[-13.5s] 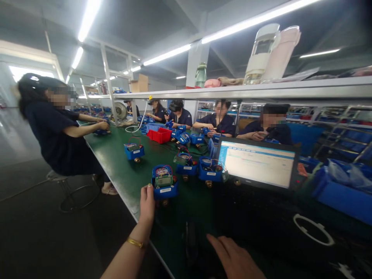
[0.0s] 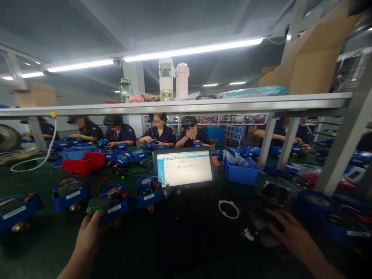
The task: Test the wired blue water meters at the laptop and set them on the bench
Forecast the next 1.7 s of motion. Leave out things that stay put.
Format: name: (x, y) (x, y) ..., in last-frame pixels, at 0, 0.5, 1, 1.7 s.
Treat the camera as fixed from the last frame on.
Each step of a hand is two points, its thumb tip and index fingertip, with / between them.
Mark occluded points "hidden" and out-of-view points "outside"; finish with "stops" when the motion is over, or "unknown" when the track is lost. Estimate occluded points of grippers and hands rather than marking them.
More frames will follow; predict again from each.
black handheld barcode scanner: hidden outside (125, 234) (126, 277)
black computer mouse: (274, 222) hidden hidden (283, 231)

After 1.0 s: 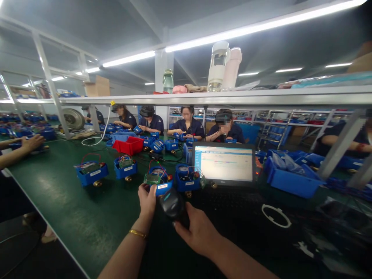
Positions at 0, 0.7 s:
black handheld barcode scanner: (174, 206) (176, 239)
right hand: (177, 223)/(179, 215) (296, 224)/(291, 211)

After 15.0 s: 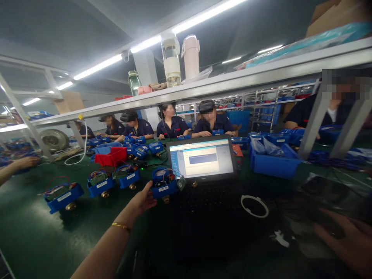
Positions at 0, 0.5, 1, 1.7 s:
blue water meter with exposed dial: (164, 184) (152, 199) (151, 203) (148, 211)
left hand: (149, 182)/(150, 190) (141, 198)/(141, 202) unknown

